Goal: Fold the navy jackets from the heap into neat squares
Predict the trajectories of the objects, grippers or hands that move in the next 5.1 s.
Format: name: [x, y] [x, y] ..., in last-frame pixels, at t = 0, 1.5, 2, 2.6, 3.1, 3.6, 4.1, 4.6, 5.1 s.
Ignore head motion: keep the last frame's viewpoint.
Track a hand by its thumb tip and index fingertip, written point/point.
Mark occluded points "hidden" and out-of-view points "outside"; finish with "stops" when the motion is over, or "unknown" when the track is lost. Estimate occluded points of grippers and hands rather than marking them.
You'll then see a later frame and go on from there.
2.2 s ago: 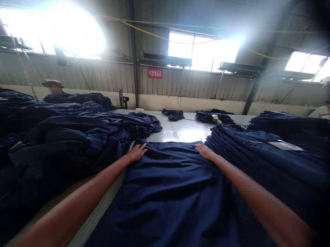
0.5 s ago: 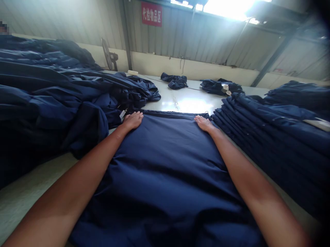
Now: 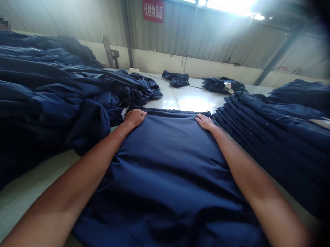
navy hooded jacket: [168, 177] [175, 180] [174, 176] [174, 175] [172, 178] [164, 178] [161, 181] stops
left hand: [146, 113]/[145, 115] [139, 165]/[142, 149] [176, 157]/[180, 145] [218, 157]/[217, 157] [214, 161]/[233, 159] [206, 155]/[215, 154] [214, 156]/[215, 153] [218, 151]/[216, 146] [212, 157]/[217, 152]
right hand: [196, 118]/[196, 115] [236, 154]/[231, 144] [234, 157]/[227, 154] [234, 158]/[226, 154] [236, 163]/[232, 144] [228, 163]/[223, 151] [232, 160]/[230, 164] [259, 157]/[248, 153] [231, 167]/[223, 156]

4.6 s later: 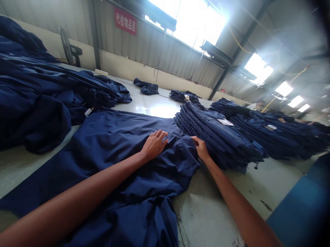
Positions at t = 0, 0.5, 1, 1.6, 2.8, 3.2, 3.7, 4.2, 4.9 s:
left hand: [168, 140]/[168, 137] [165, 146]/[169, 141] [166, 146]/[171, 140] [169, 146]/[173, 137] [168, 148]/[172, 142] [167, 149]/[173, 137] [171, 147]/[174, 140] [169, 150]/[173, 144] [174, 160]/[179, 154]
right hand: [190, 141]/[187, 140] [177, 151]/[174, 145] [183, 143]/[182, 143] [184, 143]/[176, 144] [184, 143]/[180, 138] [175, 152]/[175, 144] [180, 153]/[176, 148] [175, 153]/[175, 142] [199, 139]/[197, 130]

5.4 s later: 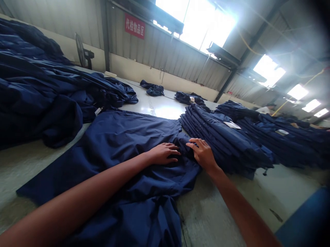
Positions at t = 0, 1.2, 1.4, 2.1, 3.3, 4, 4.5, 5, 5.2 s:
navy hooded jacket: [134, 169] [135, 169] [135, 169] [137, 171] [142, 169] [139, 171] [140, 175] stops
left hand: [177, 162]/[182, 155] [177, 153]/[175, 142] [176, 155]/[175, 144] [158, 145]/[159, 139] [94, 163]/[89, 153] [59, 153]/[63, 147] [80, 155]/[85, 152] [80, 161]/[83, 161] [65, 156]/[72, 154]
right hand: [194, 147]/[186, 144] [183, 157]/[186, 148] [182, 152]/[184, 146] [178, 156]/[177, 147] [113, 156]/[103, 154] [123, 150]/[119, 133] [122, 158]/[106, 160] [120, 157]/[103, 154] [117, 157]/[102, 152]

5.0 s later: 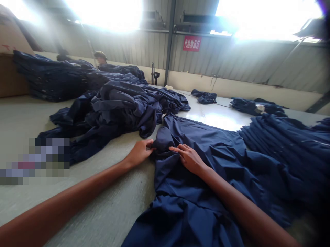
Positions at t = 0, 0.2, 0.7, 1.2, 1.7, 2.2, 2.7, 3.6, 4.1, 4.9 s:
left hand: [157, 149]/[158, 149] [150, 143]/[153, 143] [164, 152]/[168, 150] [159, 152]/[158, 148] [141, 134]/[140, 133] [162, 153]/[165, 153] [156, 148]/[157, 149] [158, 144]/[158, 138] [157, 152]/[158, 140] [146, 127]/[150, 118]
right hand: [180, 154]/[169, 148] [178, 154]/[169, 146] [178, 153]/[169, 143] [179, 153]/[169, 148] [178, 153]/[170, 141] [180, 154]/[169, 151] [179, 153]/[168, 148] [179, 154]/[171, 151] [179, 153]/[169, 146] [179, 150]/[172, 140]

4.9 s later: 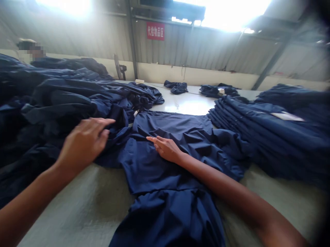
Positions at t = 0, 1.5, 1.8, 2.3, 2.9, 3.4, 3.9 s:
navy hooded jacket: [173, 168] [165, 162] [170, 159] [164, 158] [166, 159] [162, 157] [162, 159]
left hand: [110, 131]/[114, 120] [148, 118]/[144, 114] [186, 125]/[188, 119] [210, 147]/[217, 137] [208, 149]/[218, 143] [206, 148]/[216, 144] [206, 147]/[218, 139]
right hand: [156, 145]/[147, 137] [195, 118]/[197, 116] [224, 133]/[229, 124] [235, 132]/[229, 133] [219, 140]/[221, 133] [227, 137]/[235, 128] [237, 132]/[235, 127]

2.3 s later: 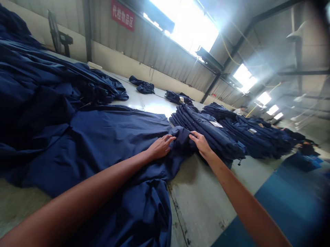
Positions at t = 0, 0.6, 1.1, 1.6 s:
left hand: [170, 148]/[176, 139] [168, 150]/[177, 145] [167, 149]/[175, 145] [167, 149]/[177, 141]
right hand: [189, 135]/[185, 136] [177, 142]/[179, 136] [184, 139]/[189, 132] [190, 135]/[189, 131]

